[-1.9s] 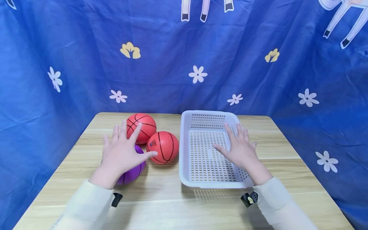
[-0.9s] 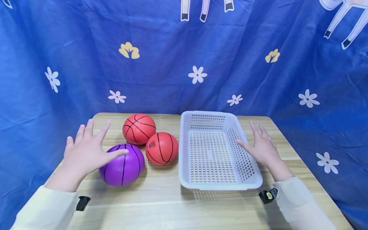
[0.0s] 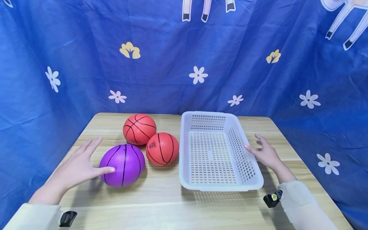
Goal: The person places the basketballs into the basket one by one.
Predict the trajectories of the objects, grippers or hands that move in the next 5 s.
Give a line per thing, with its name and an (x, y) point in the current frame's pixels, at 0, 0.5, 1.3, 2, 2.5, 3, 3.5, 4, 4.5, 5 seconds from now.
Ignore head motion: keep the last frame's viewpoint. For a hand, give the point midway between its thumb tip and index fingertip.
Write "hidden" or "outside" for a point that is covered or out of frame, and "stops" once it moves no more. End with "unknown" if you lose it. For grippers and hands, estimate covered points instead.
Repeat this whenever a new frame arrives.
purple basketball: (122, 165) (122, 165) (122, 165) (122, 164) (118, 151) (126, 129) (149, 117) (174, 110) (196, 112) (213, 113)
left hand: (95, 152) (99, 157) (105, 160) (105, 160) (98, 149) (108, 127) (133, 113) (159, 103) unknown

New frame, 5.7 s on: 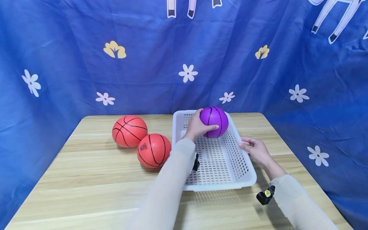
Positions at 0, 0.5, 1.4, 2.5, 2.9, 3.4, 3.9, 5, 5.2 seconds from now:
purple basketball: (213, 122) (213, 129) (208, 130) stops
red basketball: (130, 132) (130, 132) (130, 132) (130, 132) (130, 132) (130, 132) (130, 132) (120, 130) (118, 125)
left hand: (200, 117) (201, 123) (199, 109) (163, 104) (138, 107) (120, 116) (114, 126) (113, 126) (111, 121)

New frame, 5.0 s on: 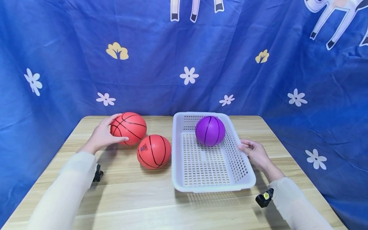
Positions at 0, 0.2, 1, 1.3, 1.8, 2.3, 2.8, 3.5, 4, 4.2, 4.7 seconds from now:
red basketball: (128, 128) (128, 123) (144, 113) (159, 115) (187, 126) (205, 139) (215, 155) (220, 166) (221, 166) (221, 166) (216, 166)
left hand: (114, 126) (113, 121) (128, 111) (143, 111) (172, 121) (191, 133) (203, 148) (211, 160) (213, 161) (212, 160) (207, 150)

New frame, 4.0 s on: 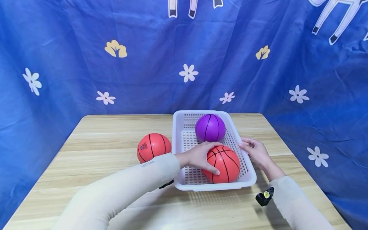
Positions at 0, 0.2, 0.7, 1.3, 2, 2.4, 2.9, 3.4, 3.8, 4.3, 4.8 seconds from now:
red basketball with logo: (154, 147) (154, 147) (154, 147) (154, 147) (154, 147) (154, 147) (152, 151) (152, 150) (149, 147) (146, 132) (159, 124)
left hand: (212, 159) (212, 158) (206, 148) (190, 129) (157, 122) (146, 131) (141, 144) (141, 146) (138, 143) (135, 128) (147, 118)

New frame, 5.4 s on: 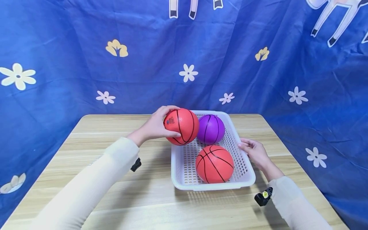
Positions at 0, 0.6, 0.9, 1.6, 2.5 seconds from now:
red basketball with logo: (181, 127) (190, 132) (192, 134) (194, 137) (193, 138)
left hand: (170, 122) (180, 128) (183, 131) (181, 136) (166, 127)

